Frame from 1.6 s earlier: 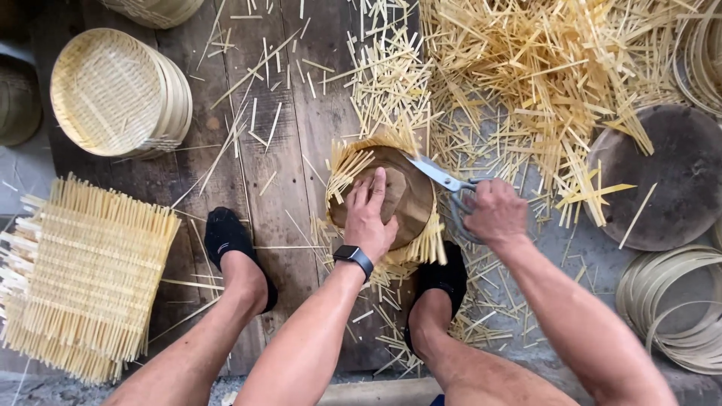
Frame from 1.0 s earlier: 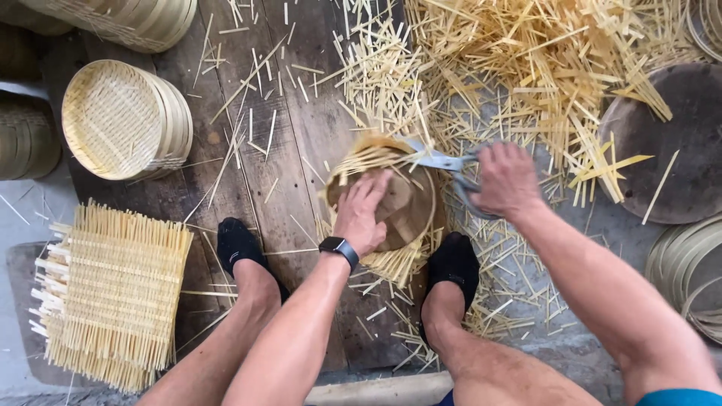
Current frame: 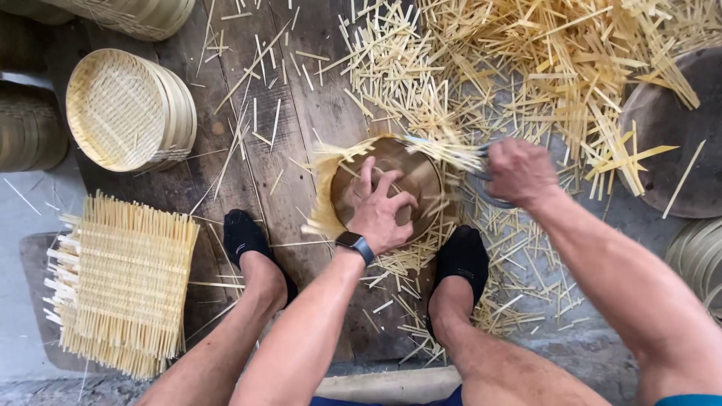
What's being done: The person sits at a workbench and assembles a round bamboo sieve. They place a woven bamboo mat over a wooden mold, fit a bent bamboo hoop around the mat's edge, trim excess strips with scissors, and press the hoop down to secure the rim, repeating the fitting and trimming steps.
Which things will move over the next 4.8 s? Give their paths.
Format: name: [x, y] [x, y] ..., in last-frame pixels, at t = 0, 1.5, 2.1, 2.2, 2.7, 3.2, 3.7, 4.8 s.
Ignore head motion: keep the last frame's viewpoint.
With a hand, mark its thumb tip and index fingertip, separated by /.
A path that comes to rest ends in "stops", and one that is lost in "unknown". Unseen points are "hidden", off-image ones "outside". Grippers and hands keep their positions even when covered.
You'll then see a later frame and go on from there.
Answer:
large metal scissors: [472, 159] [443, 157] [462, 161] [451, 165] [444, 168] [441, 166] [527, 131] [527, 131]
round wooden mold: [386, 192] [390, 198] [387, 198] [390, 201] [383, 209] [381, 209] [382, 208] [399, 200]
round woven bamboo sieve: [385, 192] [390, 198] [387, 198] [390, 201] [383, 209] [381, 209] [382, 208] [400, 203]
left hand: [405, 223]/[411, 208] [376, 220]/[399, 170] [413, 227]/[401, 191] [418, 230]/[406, 197] [409, 241]/[398, 224] [401, 226]/[404, 185] [366, 155]/[362, 154] [349, 195]/[346, 196]
right hand: [491, 163]/[506, 159] [465, 162]/[490, 153] [488, 168]/[503, 156] [464, 173]/[488, 151] [469, 176]/[478, 155] [464, 178]/[479, 164] [485, 178]/[497, 173] [448, 196]/[454, 199]

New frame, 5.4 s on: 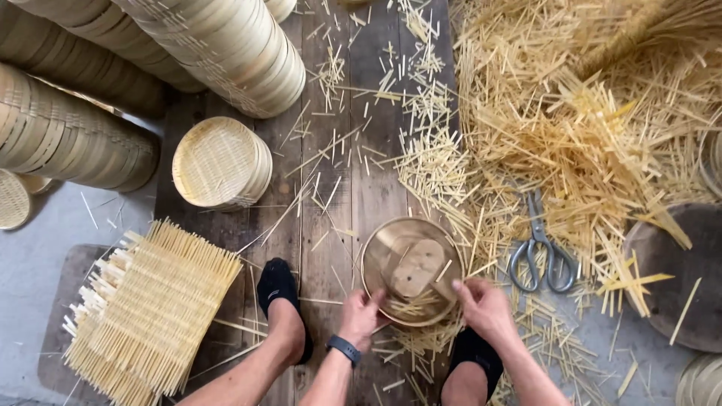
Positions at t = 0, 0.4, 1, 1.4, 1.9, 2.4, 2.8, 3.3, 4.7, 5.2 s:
round wooden mold: [413, 271] [440, 283] [503, 295] [453, 297] [414, 275] [408, 271] [406, 270] hidden hidden hidden
round woven bamboo sieve: [413, 272] [428, 266] [378, 275] hidden hidden hidden hidden hidden hidden hidden
woven bamboo mat: [164, 308] [164, 308] [164, 308] [164, 308] [164, 308] [179, 276] [142, 265] [412, 270] [409, 265] [415, 277]
thin bamboo hoop: hidden hidden hidden hidden hidden hidden hidden hidden outside [464, 254]
left hand: [383, 290]/[382, 296] [411, 258]/[413, 245] [338, 270]/[341, 273] [436, 280]/[437, 293] [233, 288]/[195, 252] [177, 279]/[172, 274] [148, 280]/[140, 265] [398, 332]/[420, 314] [375, 265]/[349, 231] [389, 191]/[410, 203]
right hand: [453, 285]/[465, 286] [439, 289]/[449, 276] [532, 308]/[511, 289] [487, 297]/[466, 279] [447, 284]/[443, 274] [451, 288]/[441, 289] [456, 288]/[450, 286] [475, 269]/[465, 267] outside [573, 361]/[530, 342]

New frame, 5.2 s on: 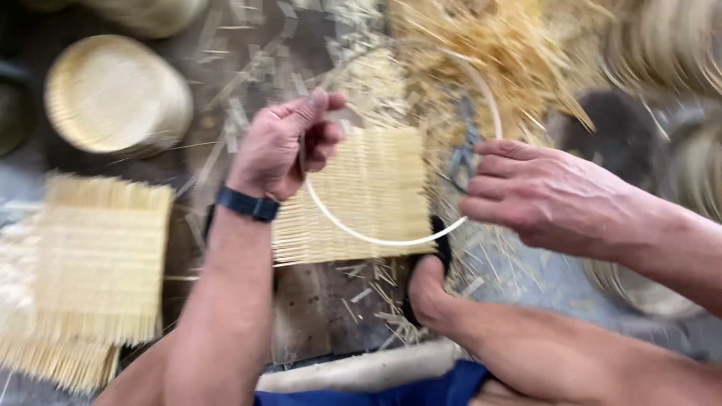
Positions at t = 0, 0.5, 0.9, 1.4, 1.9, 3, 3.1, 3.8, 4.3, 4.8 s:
woven bamboo mat: [352, 194] [352, 194] [352, 194] [352, 194] [352, 194] [352, 194] [340, 209] [351, 198] [352, 195] [356, 191]
thin bamboo hoop: [400, 144] [331, 144] [345, 201] [344, 204] [347, 202] [348, 210] [345, 215] [355, 212] [354, 204] [356, 199]
left hand: [315, 94]/[338, 107] [246, 171]/[267, 173] [272, 162]/[282, 179] [289, 202]/[283, 195] [302, 217]/[294, 208] [306, 205]/[295, 201] [327, 177]/[320, 164] [346, 166]/[347, 157] [344, 154]/[345, 146] [348, 146]/[349, 138]
right hand: [500, 213]/[468, 207] [419, 127]/[396, 139] [405, 148]/[398, 176] [392, 188]/[396, 183] [393, 179]/[397, 174] [380, 197]/[387, 174] [337, 257]/[339, 205] [333, 257]/[326, 219] [330, 263]/[342, 243] [364, 238]/[363, 231]

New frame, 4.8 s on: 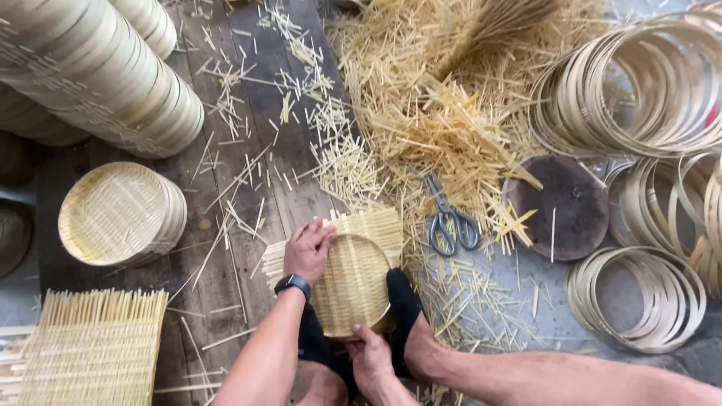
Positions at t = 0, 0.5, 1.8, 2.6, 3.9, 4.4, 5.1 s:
large metal scissors: [444, 208] [444, 208] [444, 208] hidden [419, 263] [392, 240] [396, 243]
thin bamboo hoop: [345, 285] [345, 284] [346, 291] [337, 290] [340, 268] [345, 269] [339, 273]
left hand: [331, 236]/[331, 227] [337, 234]/[337, 224] [328, 241]/[327, 238] [324, 247]/[318, 250] [363, 291]/[334, 241] [356, 285]/[331, 237] [343, 287]/[330, 240]
right hand: [359, 326]/[357, 317] [359, 327]/[360, 325] [331, 347]/[319, 311] [398, 209]/[388, 219] [422, 278]/[434, 257] [399, 242]/[417, 235] [409, 240]/[421, 232]

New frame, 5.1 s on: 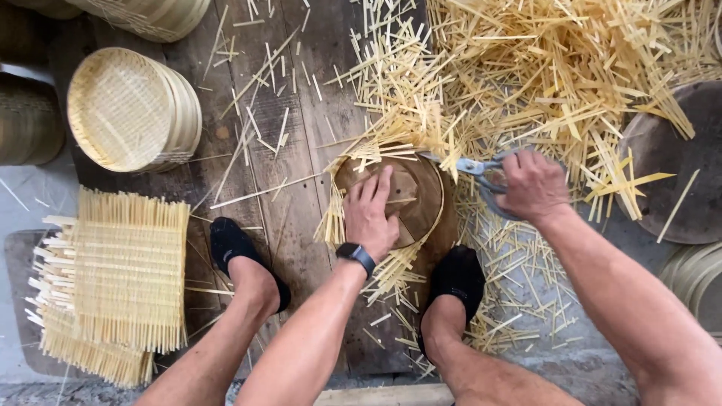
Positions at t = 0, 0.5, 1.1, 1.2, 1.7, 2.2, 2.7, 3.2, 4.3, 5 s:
large metal scissors: [474, 168] [457, 157] [468, 165] [462, 161] [452, 163] [465, 164] [463, 158] [448, 167] [488, 171] [517, 155]
round wooden mold: [389, 201] [398, 198] [391, 198] [391, 198] [390, 198] [390, 198] [381, 195] [392, 197] [388, 208] [398, 213]
thin bamboo hoop: [389, 201] [398, 198] [391, 198] [391, 198] [390, 198] [390, 198] [381, 195] [392, 197] [388, 208] [398, 213]
left hand: [392, 216]/[384, 160] [384, 216]/[407, 178] [407, 234]/[409, 202] [409, 238]/[410, 207] [409, 214]/[361, 172] [391, 221]/[388, 163] [417, 214]/[396, 179] [419, 223]/[408, 189] [420, 225]/[410, 206] [409, 158]/[398, 157]
right hand: [492, 172]/[514, 163] [476, 170]/[494, 156] [497, 173]/[510, 168] [484, 174]/[501, 161] [471, 179]/[483, 165] [491, 182]/[510, 167] [478, 179]/[503, 166] [470, 184]/[498, 165] [492, 175]/[510, 183] [447, 202]/[453, 204]

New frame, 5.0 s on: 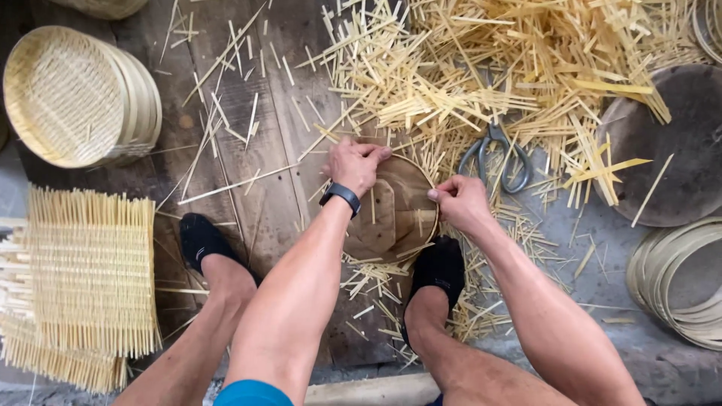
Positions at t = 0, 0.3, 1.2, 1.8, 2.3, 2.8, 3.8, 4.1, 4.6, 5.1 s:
round wooden mold: [381, 208] [382, 210] [374, 196] [389, 232] [459, 230] [391, 213] hidden hidden hidden hidden
woven bamboo mat: hidden hidden hidden [361, 219] [319, 130] hidden hidden hidden hidden hidden
thin bamboo hoop: [381, 208] [383, 209] [374, 196] [364, 218] [319, 130] hidden hidden hidden hidden hidden
woven bamboo mat: [92, 272] [92, 272] [92, 272] [92, 272] [92, 272] [92, 272] [314, 195] [381, 203] [375, 197] [365, 194]
left hand: [390, 152]/[379, 150] [332, 193]/[328, 191] [342, 230]/[348, 231] [321, 219]/[334, 206] [276, 169]/[268, 176] [348, 210]/[341, 202] [322, 271]/[324, 249] [351, 244]/[322, 214] [320, 216]/[318, 210] [316, 213]/[304, 201]
right hand: [430, 194]/[436, 196] [433, 211]/[443, 217] [418, 218]/[420, 224] [405, 228]/[413, 207] [487, 229]/[467, 215] [445, 205]/[414, 201] [461, 189]/[426, 186] [433, 204]/[438, 187] [511, 185]/[526, 173] [720, 293]/outside

